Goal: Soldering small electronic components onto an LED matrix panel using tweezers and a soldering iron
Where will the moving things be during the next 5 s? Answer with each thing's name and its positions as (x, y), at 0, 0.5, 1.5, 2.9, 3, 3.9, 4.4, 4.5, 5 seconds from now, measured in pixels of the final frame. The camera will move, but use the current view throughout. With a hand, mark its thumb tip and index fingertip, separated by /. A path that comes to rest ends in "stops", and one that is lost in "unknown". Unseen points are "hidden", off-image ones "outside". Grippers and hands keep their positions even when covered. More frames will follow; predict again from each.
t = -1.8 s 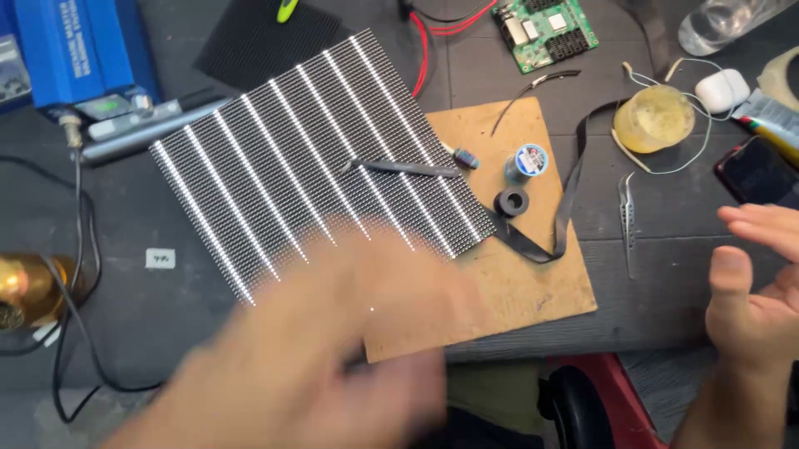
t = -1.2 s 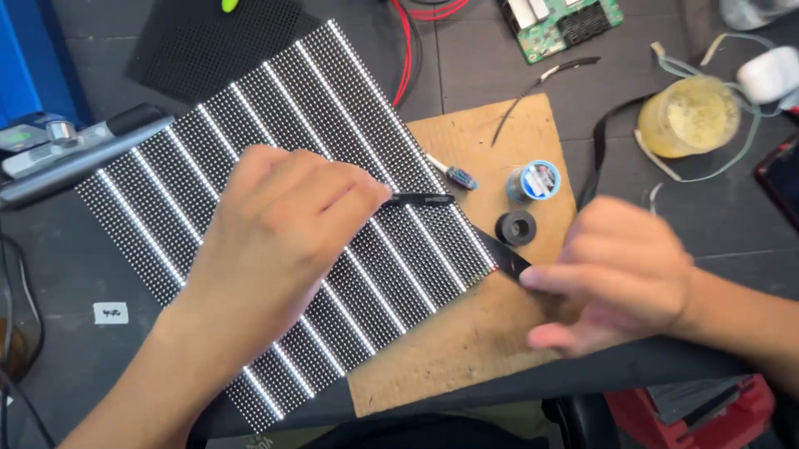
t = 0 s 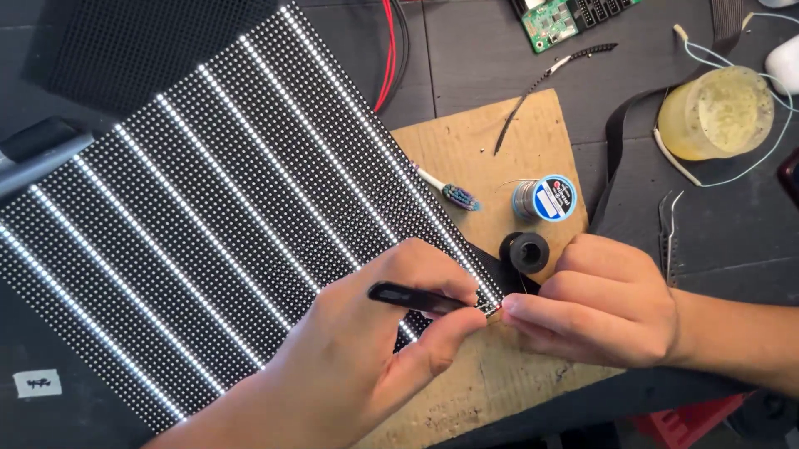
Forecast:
black tweezers: (427, 301) (439, 288) (444, 298) (452, 304) (453, 305) (463, 315) (461, 337) (449, 330) (452, 318)
left hand: (468, 323)/(461, 290) (472, 316)/(478, 285) (472, 330)/(482, 300) (478, 331)/(491, 304) (478, 331)/(491, 304) (491, 337)/(503, 308) (485, 336)/(516, 316) (481, 332)/(512, 320) (485, 324)/(469, 313)
right hand: (507, 322)/(509, 297) (566, 328)/(563, 282) (583, 99)/(574, 48) (580, 97)/(575, 55) (580, 97)/(575, 55) (652, 99)/(639, 86) (538, 356)/(554, 301) (532, 351)/(550, 300) (529, 308)/(543, 285)

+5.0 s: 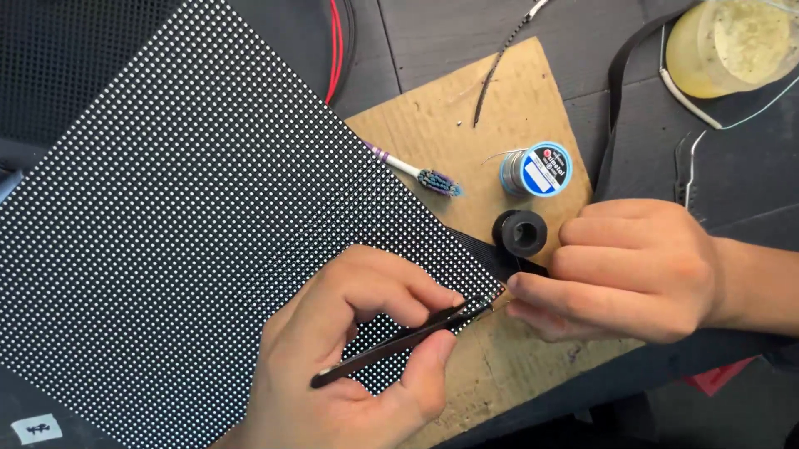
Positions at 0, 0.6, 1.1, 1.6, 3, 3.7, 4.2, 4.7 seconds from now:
black tweezers: (399, 342) (405, 346) (406, 345) (408, 347) (417, 347) (422, 347) stops
left hand: (449, 335)/(423, 330) (449, 327)/(420, 333) (448, 323)/(425, 331) (452, 324)/(430, 331) (459, 325)/(442, 334) (461, 326)/(446, 337) stops
right hand: (511, 299)/(524, 271) (511, 292)/(523, 271) (509, 285)/(527, 272) (511, 286)/(528, 273) (527, 307)/(530, 294) (522, 312)/(525, 294) (528, 308)/(531, 295) (533, 304)/(530, 294)

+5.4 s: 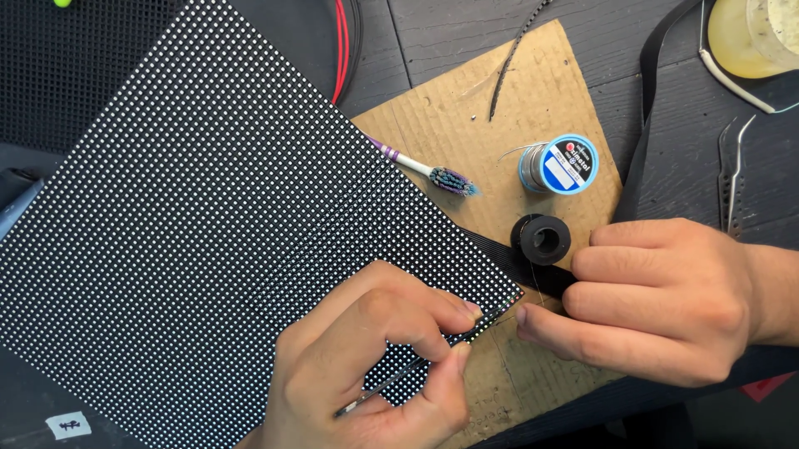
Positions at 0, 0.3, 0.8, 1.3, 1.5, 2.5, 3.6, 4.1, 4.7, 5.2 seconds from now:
black tweezers: (412, 366) (413, 365) (413, 365) (413, 365) (413, 365) (412, 366) (413, 365) (414, 365) (370, 350) (245, 186)
right hand: (541, 323)/(533, 308) (545, 334)/(527, 310) (553, 339)/(516, 317) (551, 341)/(509, 320) (552, 339)/(510, 319) (523, 339)/(522, 314) (523, 331)/(520, 311) (525, 337)/(526, 314) (723, 427)/(761, 437) (755, 447)/outside

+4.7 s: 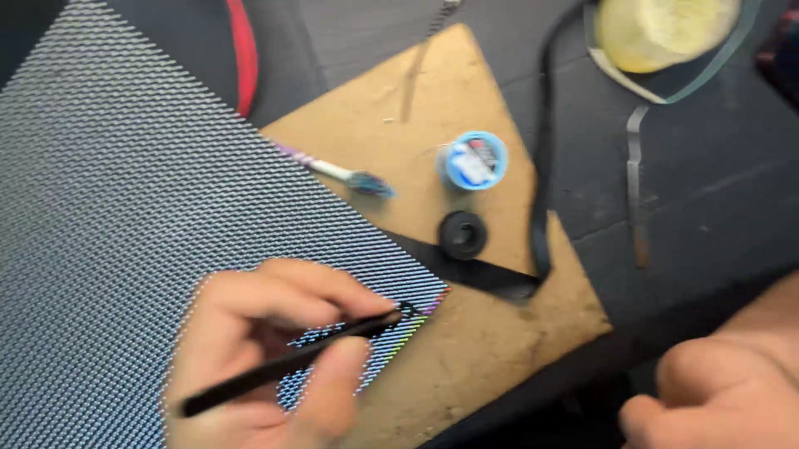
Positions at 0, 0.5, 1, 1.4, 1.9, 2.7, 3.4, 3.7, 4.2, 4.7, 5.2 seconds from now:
black tweezers: (303, 358) (159, 204) (125, 201) (95, 199) (73, 239) stops
blue spool of solder wire: (472, 162) (472, 162) (472, 162) (470, 164) (473, 269) (485, 324) outside outside outside outside outside
left hand: (359, 339)/(325, 323) (218, 268)/(194, 151) unknown
right hand: (658, 394)/(690, 399) (687, 409)/(716, 414) outside/(628, 448) (521, 280)/(496, 204) outside outside (455, 79)/(422, 67) unknown

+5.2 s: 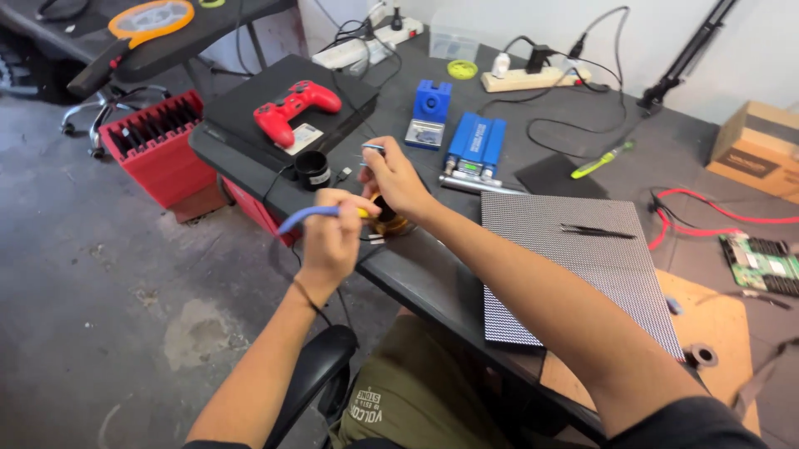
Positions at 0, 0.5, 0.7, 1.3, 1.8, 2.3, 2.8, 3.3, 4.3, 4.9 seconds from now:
blue spool of solder wire: (372, 155) (681, 185) outside (742, 376) (735, 364) (720, 368) (746, 371) (732, 365) (722, 364) (721, 363)
blue and yellow soldering iron: (350, 212) (541, 232) (660, 238) (684, 257) (683, 288) (698, 311) (691, 294) (680, 284) (661, 312) (655, 321)
left hand: (347, 205)/(372, 211) (529, 225)/(528, 223) (656, 232)/(658, 230) (693, 257)/(685, 252) (689, 287)/(681, 285) (713, 313)/(716, 319) (701, 301)/(700, 300) (679, 273)/(669, 281) (654, 303)/(658, 310) (647, 313)/(660, 320)
right hand: (369, 151)/(366, 152) (650, 198)/(673, 166) (761, 311)/outside (736, 385)/(744, 358) (744, 371)/(737, 355) (730, 383)/(723, 354) (745, 382)/(740, 357) (738, 374)/(727, 354) (725, 372)/(717, 352) (728, 372)/(716, 352)

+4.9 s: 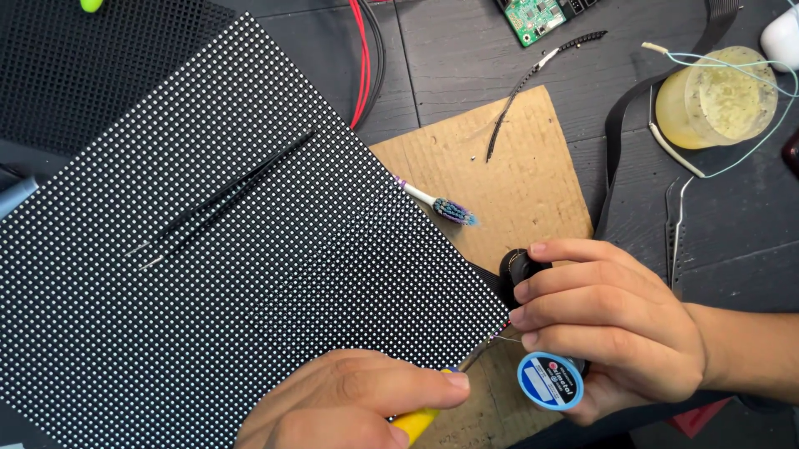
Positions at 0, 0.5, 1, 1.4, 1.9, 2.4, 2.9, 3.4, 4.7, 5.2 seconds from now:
blue spool of solder wire: (551, 379) (551, 379) (552, 379) (553, 379) (554, 378) (551, 379) (553, 378) (556, 380) (573, 406) (571, 405)
blue and yellow soldering iron: (409, 425) (412, 424) (413, 423) (417, 421) (417, 420) (416, 420) (417, 419) (417, 420) (422, 412) (421, 415)
left hand: (383, 439)/(419, 406) (393, 437)/(424, 395) (404, 433)/(441, 380) (401, 448)/(425, 414) (401, 440)/(424, 415) (401, 431)/(454, 386) (397, 431)/(453, 384) (398, 431)/(453, 385) (400, 433)/(406, 422) (408, 430)/(433, 393)

